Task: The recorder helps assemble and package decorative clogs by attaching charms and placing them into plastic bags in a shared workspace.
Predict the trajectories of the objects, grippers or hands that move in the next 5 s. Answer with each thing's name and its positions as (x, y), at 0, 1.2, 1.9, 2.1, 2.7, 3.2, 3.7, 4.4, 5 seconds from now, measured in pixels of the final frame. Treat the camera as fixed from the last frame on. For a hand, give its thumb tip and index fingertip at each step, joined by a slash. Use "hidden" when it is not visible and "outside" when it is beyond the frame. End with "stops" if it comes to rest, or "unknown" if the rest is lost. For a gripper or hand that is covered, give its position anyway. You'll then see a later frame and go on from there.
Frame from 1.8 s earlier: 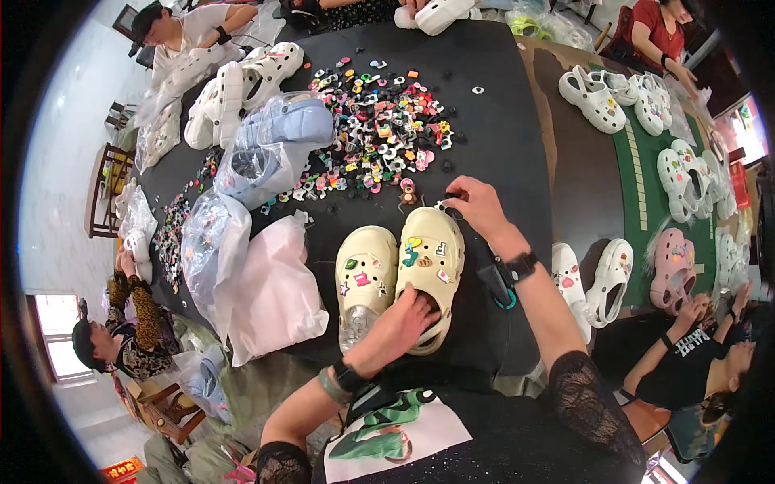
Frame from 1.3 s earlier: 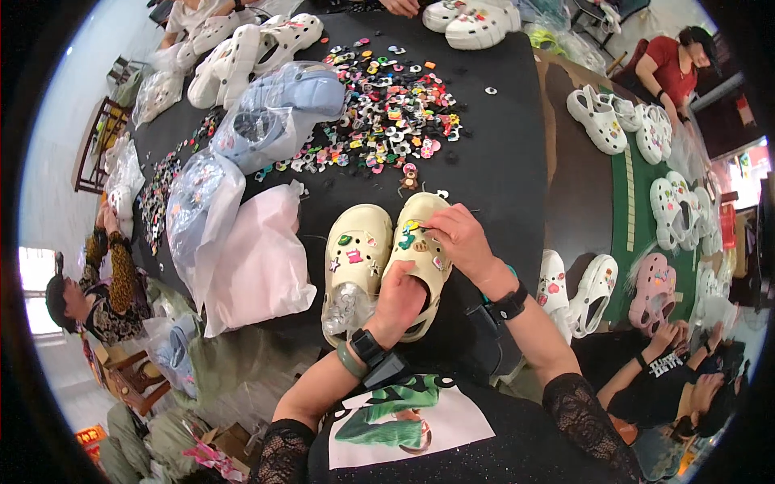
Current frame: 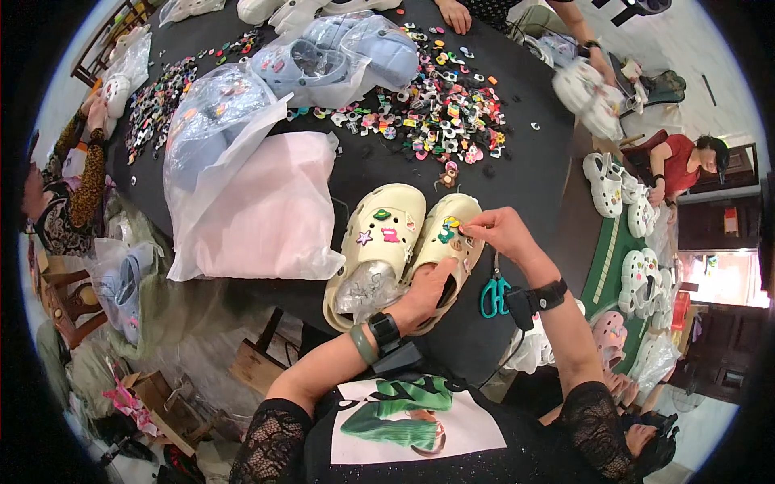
cream clog with star and pink charms: (378, 252) (378, 252) (375, 248) (378, 251) (517, 353) (618, 326) (610, 352) stops
cream clog with green and yellow charms: (444, 254) (445, 257) (428, 251) (436, 252) (588, 350) (654, 316) (631, 373) stops
pink clog with round dark charms: (252, 230) (252, 230) (252, 230) (252, 230) (252, 230) (252, 230) (252, 230) (247, 226) (288, 222)
pink clog with blue and yellow charms: (281, 173) (281, 173) (281, 173) (281, 173) (281, 173) (281, 173) (281, 173) (300, 165) (369, 193)
clear and white plastic bag: (260, 208) (260, 208) (260, 208) (260, 208) (260, 208) (260, 208) (260, 208) (261, 206) (328, 218)
small shoe charm: (460, 229) (459, 232) (459, 232) (463, 229) (560, 289) hidden hidden hidden hidden
left hand: (451, 261)/(460, 256) (462, 282)/(459, 278) (334, 297)/(339, 273) (342, 307)/(345, 280) (295, 305)/(292, 313) (277, 330)/(269, 330) (280, 289)/(257, 254) (332, 229)/(336, 208) (258, 187)/(272, 178)
right hand: (468, 232)/(468, 229) (479, 249)/(485, 248) (364, 299)/(409, 266) (375, 297)/(406, 271) (517, 360)/(524, 350) (623, 333)/(625, 330) (595, 308)/(597, 309) (416, 282)/(421, 272) (409, 260)/(408, 236)

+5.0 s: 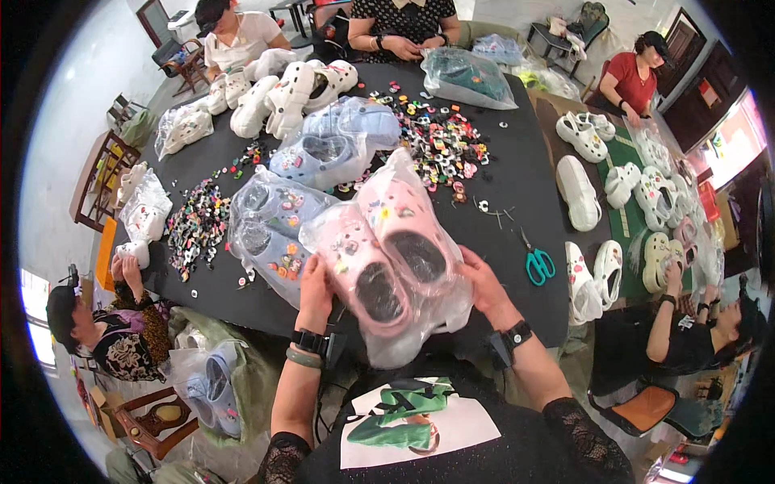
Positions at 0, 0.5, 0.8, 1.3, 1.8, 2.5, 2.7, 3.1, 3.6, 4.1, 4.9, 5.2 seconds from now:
pink clog with round dark charms: (360, 271) (374, 261) (387, 268) (416, 287) (459, 314) (454, 315) (458, 316) (490, 345) (539, 314) (438, 260) (394, 261) (382, 261)
pink clog with blue and yellow charms: (409, 230) (420, 235) (425, 238) (435, 238) (473, 250) (509, 290) (507, 287) (502, 283) (562, 257) (480, 232) (444, 265) (428, 282)
clear and white plastic bag: (387, 260) (408, 256) (420, 263) (430, 268) (465, 295) (455, 289) (462, 293) (467, 288) (416, 279) stops
left hand: (324, 257)/(331, 248) (428, 332)/(427, 310) (454, 331)/(463, 305) (344, 249)/(338, 240) (391, 246)/(396, 249) (491, 250)/(491, 228) (463, 228)/(461, 234) (428, 242)/(408, 248) (364, 230)/(348, 236) (393, 227)/(382, 206) (439, 284)/(416, 257) (408, 288)/(402, 267)
right hand: (460, 263)/(451, 249) (471, 329)/(471, 331) (438, 299)/(437, 274) (463, 295)/(455, 281) (499, 295)/(498, 292) (472, 342)/(456, 330) (486, 344)/(471, 331) (519, 339)/(513, 323) (574, 307)/(576, 299) (468, 265)/(473, 270) (460, 286)/(471, 254) (445, 318)/(456, 282)

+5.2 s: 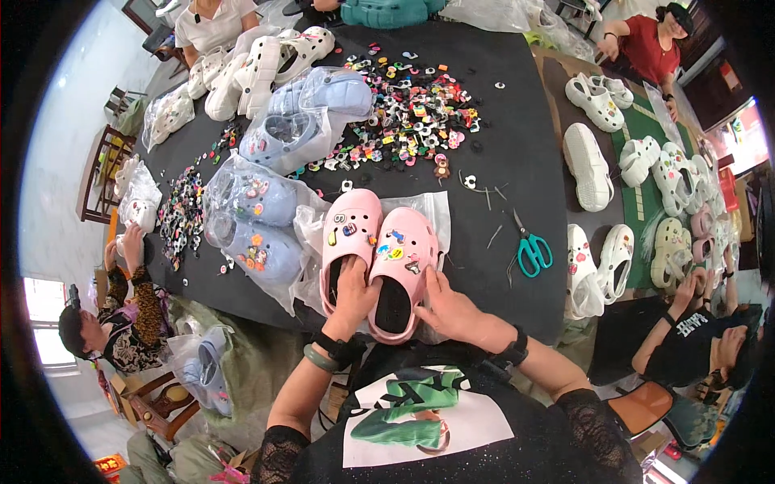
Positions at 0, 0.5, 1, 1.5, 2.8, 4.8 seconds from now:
pink clog with round dark charms: (349, 248) (362, 254) (366, 255) stops
pink clog with blue and yellow charms: (401, 270) (406, 290) (410, 291) (415, 284) stops
small white and black shoe charm: (470, 181) (470, 181) (470, 181) (471, 182) (443, 266) (442, 264)
left hand: (378, 276)/(371, 254) (376, 290)/(375, 275) (385, 312)/(398, 316) (418, 280)/(431, 281) (424, 297)/(434, 281) (394, 300)/(378, 268)
right hand: (418, 311)/(434, 269) (502, 242)/(503, 241) (422, 242)/(417, 237) (469, 181)/(472, 173) (449, 281)/(447, 270) (444, 285)/(447, 277)

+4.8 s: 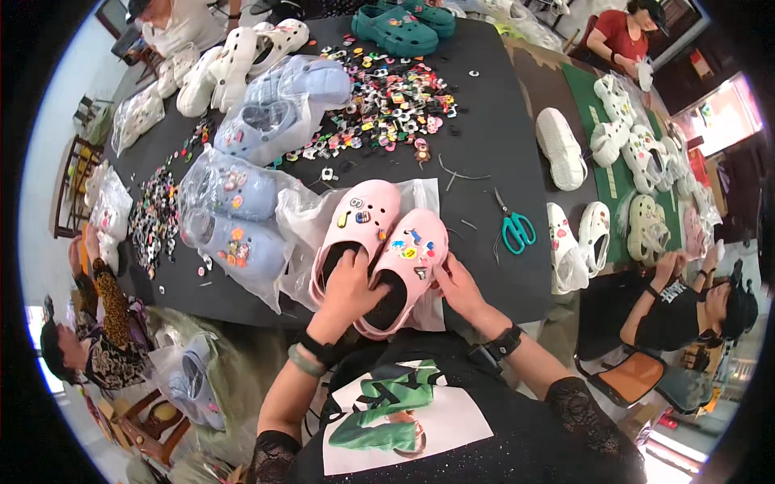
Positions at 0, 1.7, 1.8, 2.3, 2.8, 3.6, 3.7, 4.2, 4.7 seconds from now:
pink clog with round dark charms: (356, 237) (398, 206) stops
pink clog with blue and yellow charms: (403, 269) (465, 202) (483, 201) (467, 203) stops
clear and white plastic bag: (363, 252) (307, 190) (367, 195) (421, 217) (419, 224) (542, 226) (549, 225) (563, 218) (563, 208)
left hand: (384, 286)/(365, 255) (204, 250)/(192, 224) (246, 248)/(226, 216) outside unknown
right hand: (433, 267)/(434, 260) (443, 232)/(444, 229) (480, 228)/(463, 204) (464, 259)/(453, 227) (468, 261)/(464, 230) (553, 276)/(556, 237) (559, 274)/(563, 236) (570, 263)/(569, 227) (572, 253)/(565, 218)

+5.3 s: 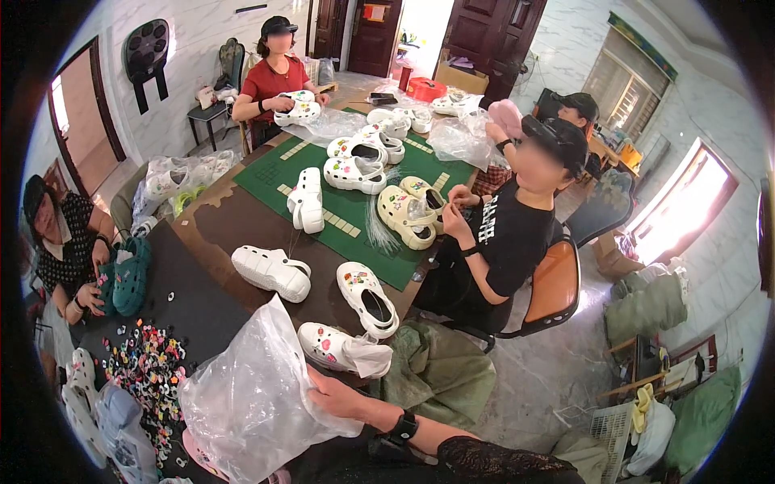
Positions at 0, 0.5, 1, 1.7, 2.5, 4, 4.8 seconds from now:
clear and white plastic bag: (257, 399) (271, 397) (288, 403) (186, 446) outside (229, 448) (229, 437)
right hand: (307, 392)/(296, 361) (322, 384)/(325, 371) (346, 379)/(341, 374) outside (213, 478)/(169, 444) (281, 372)/(276, 365) (293, 408)/(284, 394)

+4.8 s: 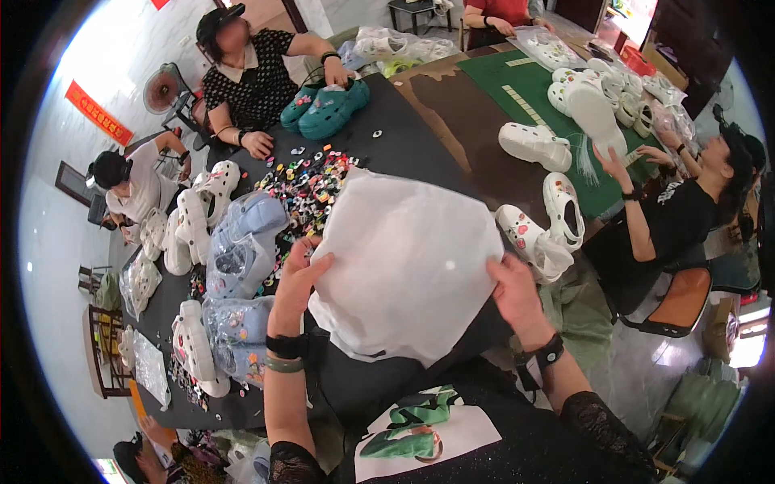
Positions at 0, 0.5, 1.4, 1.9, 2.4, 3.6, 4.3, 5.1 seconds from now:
clear and white plastic bag: (406, 266) (378, 309) (352, 372) (337, 391) (351, 382) (393, 321) (369, 316) (377, 308)
left hand: (332, 257)/(332, 245) (309, 347)/(301, 335) (326, 364)/(264, 336) (331, 410)/(303, 362) (329, 378)/(313, 354) (406, 345)/(402, 334) (397, 339)/(392, 341) (370, 333)/(356, 314)
right hand: (492, 260)/(484, 247) (478, 279)/(469, 267) (397, 388)/(372, 375) (340, 396)/(326, 398) (377, 378)/(358, 319) (415, 336)/(403, 311) (387, 319)/(380, 304) (392, 301)/(405, 281)

